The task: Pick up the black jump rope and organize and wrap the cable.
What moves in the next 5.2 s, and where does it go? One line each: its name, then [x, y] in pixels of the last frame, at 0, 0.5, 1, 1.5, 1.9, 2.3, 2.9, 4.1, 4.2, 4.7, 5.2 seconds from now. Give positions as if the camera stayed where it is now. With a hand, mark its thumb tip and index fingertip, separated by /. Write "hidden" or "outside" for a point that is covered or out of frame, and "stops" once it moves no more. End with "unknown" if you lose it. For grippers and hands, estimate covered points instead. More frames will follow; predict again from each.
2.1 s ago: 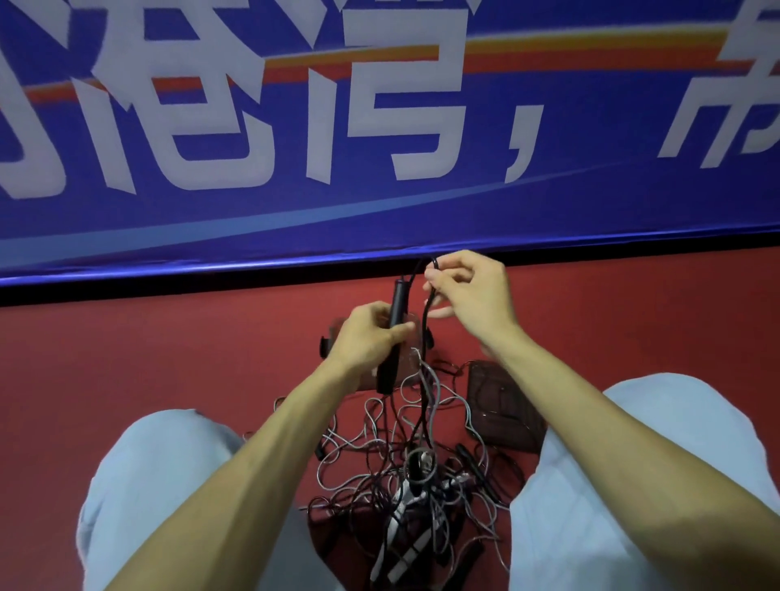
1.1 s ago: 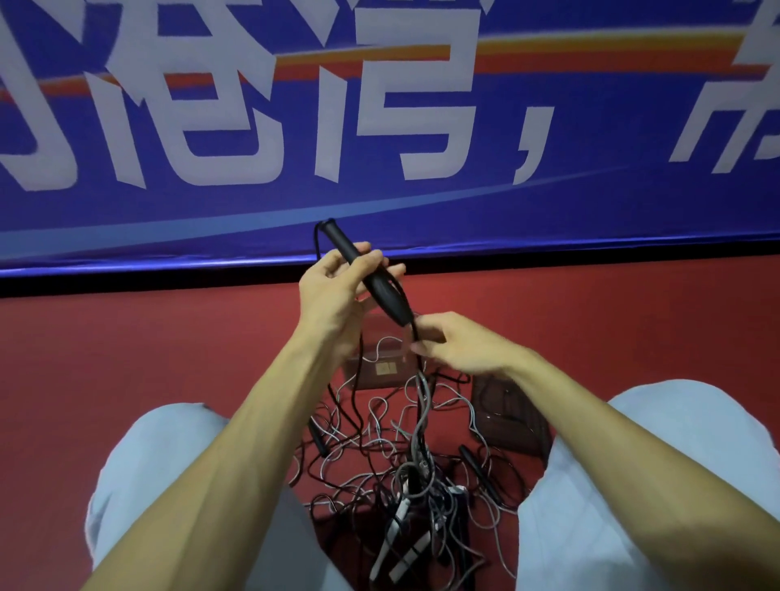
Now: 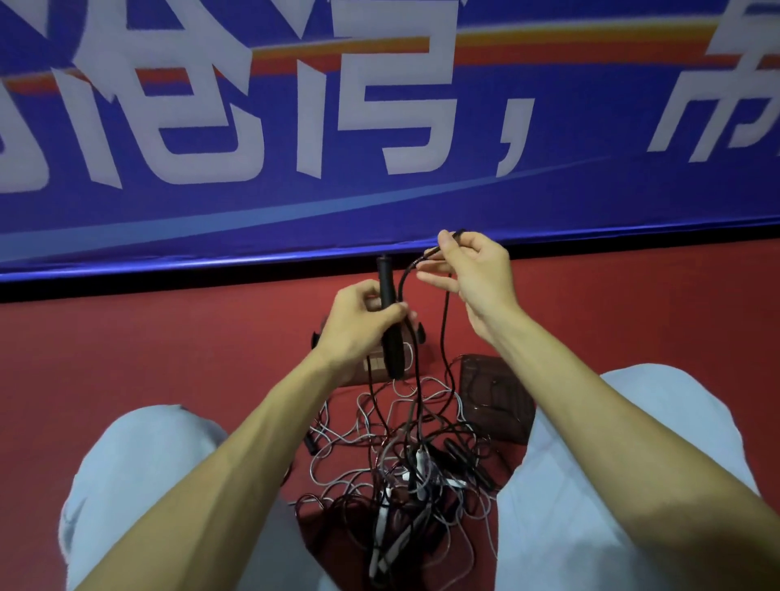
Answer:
black jump rope: [391, 322] [344, 268] [369, 308] [395, 315] [402, 323] [372, 296] [363, 291] [392, 317] [390, 310] [398, 307] [401, 309]
left hand: [404, 307]/[401, 303] [336, 234]/[333, 236] [384, 289]/[382, 285] [413, 311]/[413, 304] [418, 312]/[414, 311] [373, 270]/[372, 268] [368, 263]/[365, 259] [413, 322]/[403, 319] [403, 320]/[395, 322] [387, 314]/[389, 291] [407, 325]/[389, 326]
right hand: [442, 234]/[437, 243] [390, 347]/[382, 344] [416, 268]/[419, 265] [430, 246]/[430, 248] [433, 236]/[430, 242] [401, 330]/[393, 322] [393, 310]/[385, 310] [430, 267]/[429, 274] [427, 271]/[428, 280] [406, 268]/[417, 306] [424, 277]/[438, 297]

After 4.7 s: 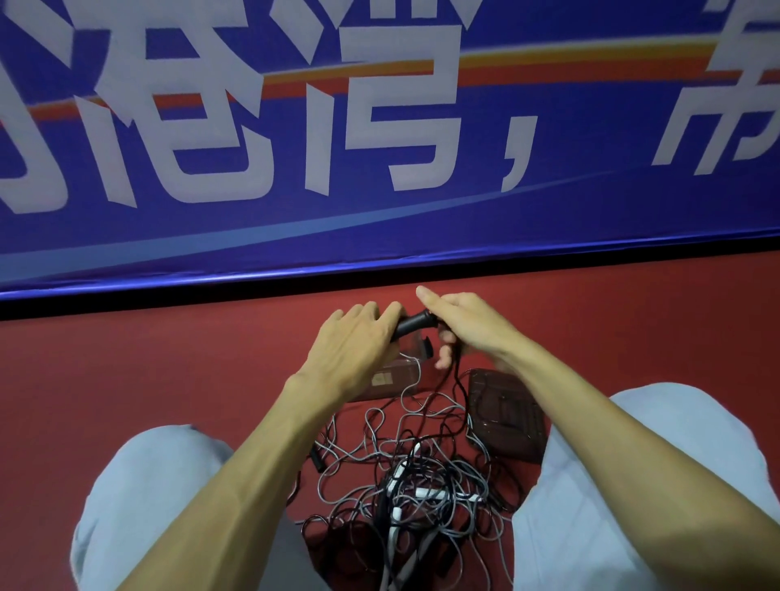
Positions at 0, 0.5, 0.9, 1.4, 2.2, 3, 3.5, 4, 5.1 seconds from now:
black jump rope: [407, 325] [409, 328] [415, 312] [340, 264] [358, 292] [451, 357] [383, 283] [388, 324] [433, 339]
left hand: [395, 332]/[397, 309] [416, 343]/[398, 344] [420, 330]/[414, 329] [364, 272]/[361, 284] [371, 304]/[348, 301] [434, 346]/[426, 366] [351, 292]/[381, 306] [370, 314]/[367, 349] [448, 348]/[424, 323]
right hand: [414, 287]/[426, 323] [432, 295]/[447, 316] [460, 264]/[467, 289] [399, 329]/[402, 337] [412, 335]/[418, 349] [434, 294]/[439, 293] [405, 350]/[408, 357] [417, 345]/[388, 345] [433, 302]/[434, 310]

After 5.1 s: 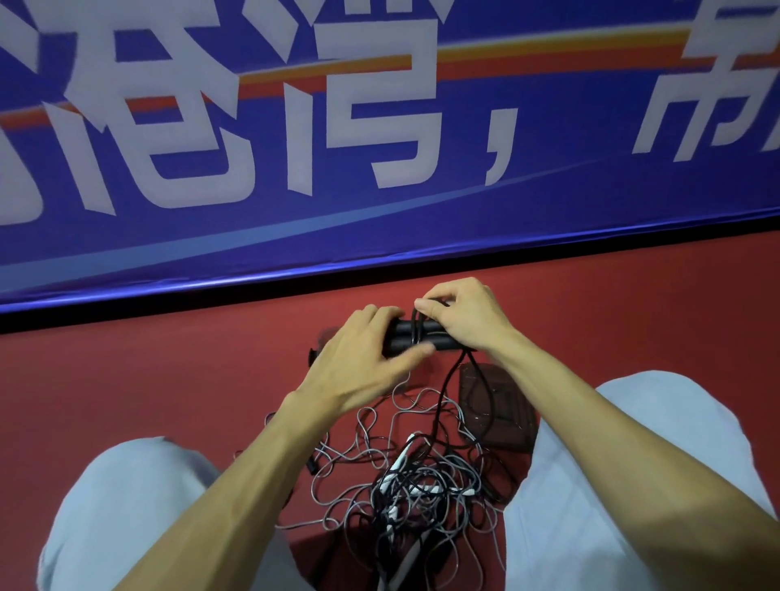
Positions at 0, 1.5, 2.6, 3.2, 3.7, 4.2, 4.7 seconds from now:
black jump rope: [414, 335] [384, 336] [420, 359] [387, 304] [372, 322] [408, 362] [411, 350]
left hand: [427, 344]/[405, 319] [385, 342]/[382, 331] [408, 382]/[411, 365] [383, 311]/[381, 291] [374, 347]/[355, 314] [400, 384]/[402, 353] [400, 360]/[410, 349]
right hand: [413, 298]/[414, 307] [436, 325]/[406, 335] [420, 321]/[434, 319] [414, 335]/[419, 342] [434, 346]/[421, 363] [413, 321]/[413, 320] [417, 312]/[421, 311]

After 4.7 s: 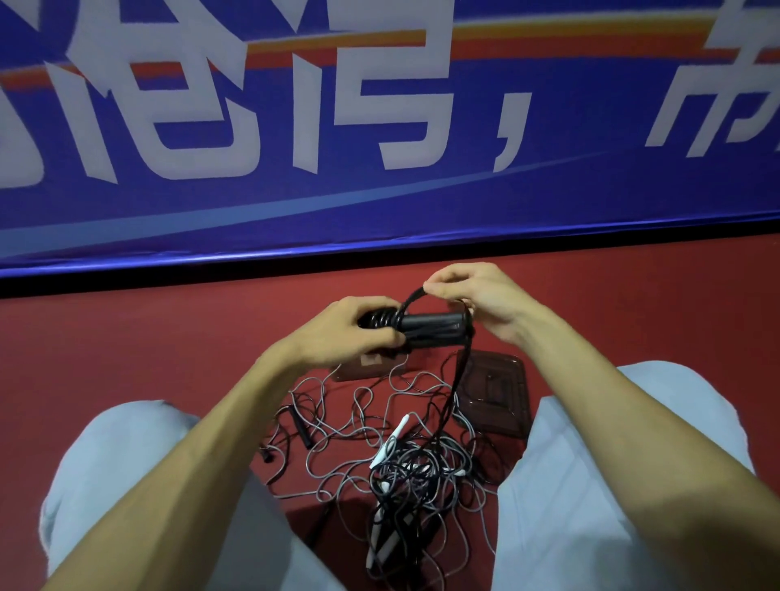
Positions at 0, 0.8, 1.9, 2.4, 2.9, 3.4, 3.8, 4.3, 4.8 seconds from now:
black jump rope: [412, 329] [378, 273] [402, 341] [410, 324] [370, 283] [372, 300] [390, 335] [406, 335] [394, 309]
left hand: [401, 338]/[411, 328] [373, 273]/[376, 267] [400, 363]/[403, 332] [418, 333]/[417, 329] [365, 276]/[384, 266] [383, 298]/[375, 287] [399, 356]/[395, 321] [431, 348]/[413, 335] [395, 307]/[399, 295]
right hand: [420, 292]/[424, 291] [421, 331]/[424, 340] [409, 310]/[415, 322] [412, 291]/[428, 307] [430, 317]/[429, 334] [434, 304]/[399, 302] [400, 312]/[401, 305] [407, 308]/[413, 313] [425, 293]/[413, 306]

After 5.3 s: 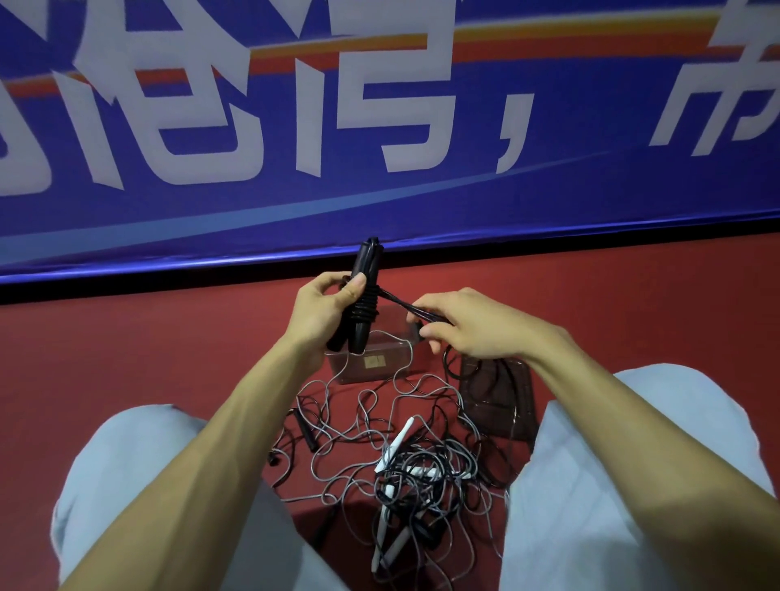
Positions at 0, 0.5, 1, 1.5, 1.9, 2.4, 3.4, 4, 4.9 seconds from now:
black jump rope: [362, 299] [383, 315] [404, 332] [386, 308] [355, 295] [378, 319] [385, 322] [370, 316] [399, 348]
left hand: [363, 278]/[363, 280] [393, 332]/[383, 301] [422, 349]/[415, 335] [388, 291]/[398, 256] [356, 272]/[359, 265] [386, 331]/[386, 306] [397, 303]/[408, 285] [386, 286]/[388, 273] [413, 374]/[409, 347]
right hand: [419, 328]/[408, 325] [420, 312]/[401, 311] [409, 305]/[422, 306] [419, 285]/[420, 306] [420, 319]/[420, 328] [397, 331]/[393, 327] [415, 284]/[415, 311] [422, 318]/[418, 316] [398, 330]/[415, 312]

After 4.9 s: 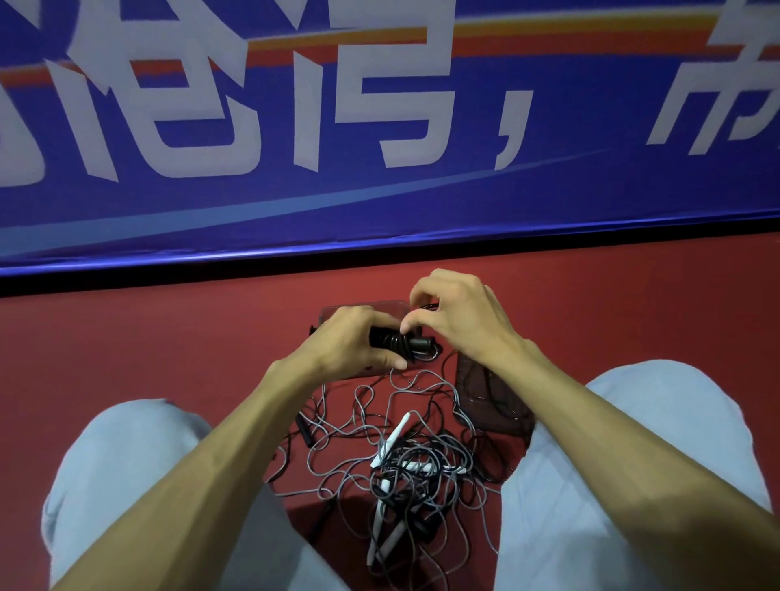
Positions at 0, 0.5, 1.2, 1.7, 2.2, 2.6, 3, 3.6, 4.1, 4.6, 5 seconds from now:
black jump rope: [397, 342] [393, 331] [350, 303] [384, 332] [397, 325] [385, 314] [388, 304] [401, 309] [391, 315] [385, 321] [380, 315]
left hand: [412, 368]/[407, 342] [409, 323]/[417, 322] [360, 268]/[358, 264] [392, 349]/[396, 315] [420, 331]/[430, 314] [391, 278]/[403, 256] [387, 262]/[404, 263] [395, 264]/[422, 270] [395, 269]/[409, 286] [390, 274]/[407, 276] [391, 267]/[407, 266]
right hand: [396, 325]/[414, 306] [439, 307]/[405, 303] [414, 305]/[431, 333] [402, 331]/[397, 324] [420, 301]/[417, 306] [420, 291]/[408, 281] [410, 273]/[431, 244] [429, 248]/[438, 223] [421, 271]/[420, 268] [417, 271]/[410, 263] [409, 271]/[409, 260]

